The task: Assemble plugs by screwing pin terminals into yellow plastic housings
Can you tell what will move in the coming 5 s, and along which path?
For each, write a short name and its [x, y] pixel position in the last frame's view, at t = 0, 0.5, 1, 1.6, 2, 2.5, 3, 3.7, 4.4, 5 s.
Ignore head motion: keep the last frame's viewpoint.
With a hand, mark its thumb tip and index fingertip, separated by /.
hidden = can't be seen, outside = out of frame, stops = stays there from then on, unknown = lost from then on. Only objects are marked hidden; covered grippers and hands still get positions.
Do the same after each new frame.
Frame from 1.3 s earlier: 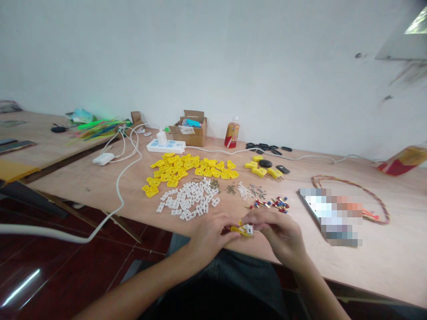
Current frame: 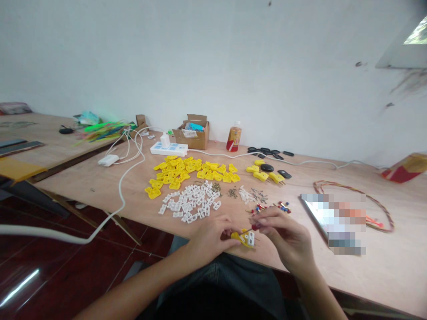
small red-purple screwdriver: [256, 228] [255, 227] [255, 226] [263, 223] [303, 211] [292, 211] [290, 210] [295, 211] stops
left hand: [242, 245]/[245, 237] [242, 246]/[247, 236] [241, 238]/[246, 237] [244, 238]/[245, 237] [243, 234]/[243, 235] [242, 223]/[249, 226] [232, 202]/[241, 203] [253, 186]/[257, 187] [242, 187]/[255, 189] [264, 198]/[262, 196]
right hand: [259, 225]/[257, 223] [260, 226]/[252, 218] [259, 228]/[254, 222] [272, 223]/[265, 215] [311, 213]/[316, 206] [298, 211]/[296, 204] [296, 210]/[292, 203] [300, 209]/[298, 203] stops

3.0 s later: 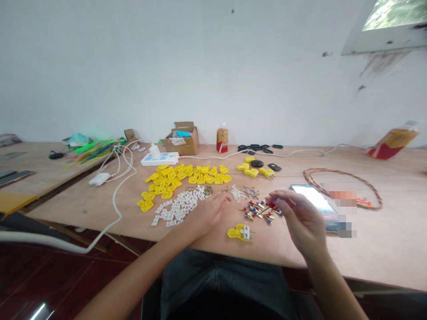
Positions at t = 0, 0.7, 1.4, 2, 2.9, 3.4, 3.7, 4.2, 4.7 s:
small red-purple screwdriver: [274, 204] [278, 203] [279, 203] [280, 203] [263, 237] stops
left hand: [222, 203]/[232, 202] [243, 184]/[247, 185] [233, 187]/[245, 187] [255, 194]/[253, 193] [245, 231]/[245, 235] [204, 185]/[205, 184] [200, 186]/[204, 184] [199, 222]/[205, 204] [206, 231]/[213, 207]
right hand: [279, 202]/[275, 196] [282, 201]/[280, 195] [282, 200]/[281, 195] [285, 201]/[282, 196] [249, 237]/[250, 237] [247, 237]/[247, 232] [247, 237]/[246, 231] stops

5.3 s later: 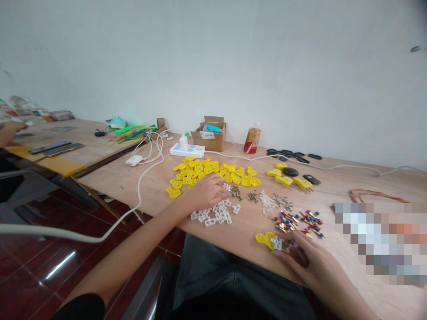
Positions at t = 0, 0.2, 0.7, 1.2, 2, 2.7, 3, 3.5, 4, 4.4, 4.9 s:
small red-purple screwdriver: [298, 253] [297, 253] [297, 253] [298, 254] [295, 254] [307, 253] [312, 252] [297, 257] stops
yellow plug housing: [266, 239] [266, 239] [266, 239] [265, 241] [266, 243] [268, 247] [262, 239] [210, 195] [160, 179] [158, 183] [180, 177]
white plug insert with pins: [277, 243] [277, 243] [277, 243] [278, 244] [276, 246] [280, 249] [288, 239] [276, 247] stops
left hand: [231, 196]/[229, 196] [231, 195]/[228, 196] [217, 198]/[222, 189] [183, 212]/[186, 194] [258, 261]/[269, 233] [270, 257]/[278, 230] [258, 242]/[267, 230] [207, 195]/[207, 194] [162, 179]/[161, 179] [162, 185]/[161, 180] [189, 177]/[190, 171]
right hand: [278, 248]/[277, 240] [278, 248]/[278, 241] [278, 249]/[277, 240] [277, 249]/[278, 239] [278, 250]/[273, 237] [282, 253]/[273, 239] [290, 247]/[284, 232] [281, 252]/[272, 239] stops

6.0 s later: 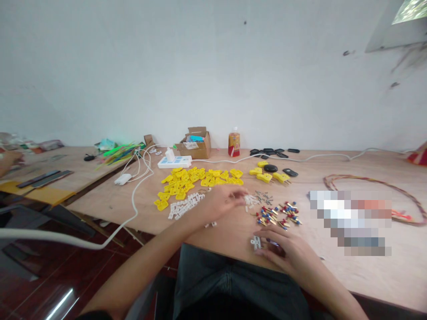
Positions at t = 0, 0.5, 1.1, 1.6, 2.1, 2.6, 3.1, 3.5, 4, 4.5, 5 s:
small red-purple screwdriver: [275, 247] [278, 225] [260, 229] [254, 221] [261, 227] [260, 228] [258, 226] [265, 226] [262, 228] [261, 233] [259, 232]
white plug insert with pins: [256, 243] [255, 242] [253, 244] [253, 244] [252, 243] [252, 243] [252, 243] [249, 238] stops
left hand: [243, 200]/[248, 191] [263, 258]/[263, 223] [262, 260]/[260, 233] [260, 258]/[258, 236] [260, 258]/[259, 234] [260, 258]/[259, 236] [259, 257]/[259, 237] [256, 250]/[256, 232] [255, 249]/[256, 233] stops
right hand: [260, 246]/[253, 238] [288, 221]/[283, 219] [264, 226]/[260, 225] [259, 217]/[253, 212] [266, 226]/[262, 221] [267, 227]/[259, 221] [264, 228]/[259, 221] [271, 222]/[268, 215] [268, 228]/[261, 225] [262, 234]/[261, 234] [262, 233]/[261, 232]

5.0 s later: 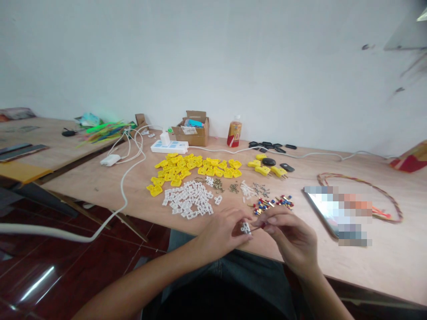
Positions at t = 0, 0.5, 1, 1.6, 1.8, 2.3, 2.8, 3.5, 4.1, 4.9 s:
small red-purple screwdriver: [264, 225] [265, 223] [264, 223] [264, 222] [266, 223] [266, 223] [266, 219] [287, 219] hidden hidden
left hand: [252, 239]/[252, 226] [253, 240]/[254, 225] [253, 241]/[253, 225] [251, 236]/[254, 226] [250, 236]/[255, 225] [250, 237]/[254, 228] [246, 231]/[256, 217] [246, 228]/[253, 215] [250, 241]/[251, 220] [240, 231]/[253, 228]
right hand: [265, 226]/[267, 225] [263, 223]/[267, 219] [264, 223]/[269, 221] [270, 225]/[264, 225] [265, 227]/[267, 221] [272, 224]/[263, 223] [266, 227]/[270, 222] [301, 223]/[300, 213] [293, 221]/[288, 214] [243, 242]/[242, 231]

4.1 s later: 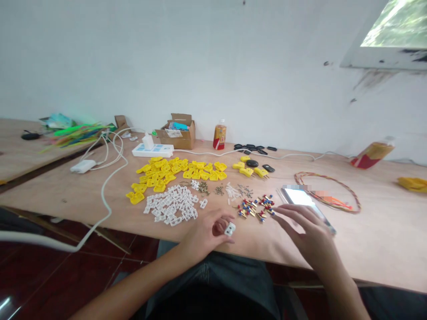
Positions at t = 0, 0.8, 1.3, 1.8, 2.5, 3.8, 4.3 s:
white plug insert with pins: [230, 229] [228, 238] [228, 227] stops
left hand: [234, 243]/[234, 222] [223, 234]/[236, 230] [224, 226]/[232, 218] [226, 228]/[235, 223] [219, 223]/[224, 221] [228, 234]/[228, 228] [229, 236]/[231, 228]
right hand: [272, 219]/[268, 213] [227, 244]/[226, 234] [231, 232]/[228, 231] [235, 230]/[229, 231] [232, 232]/[232, 233] [239, 229]/[229, 229] [241, 226]/[231, 233]

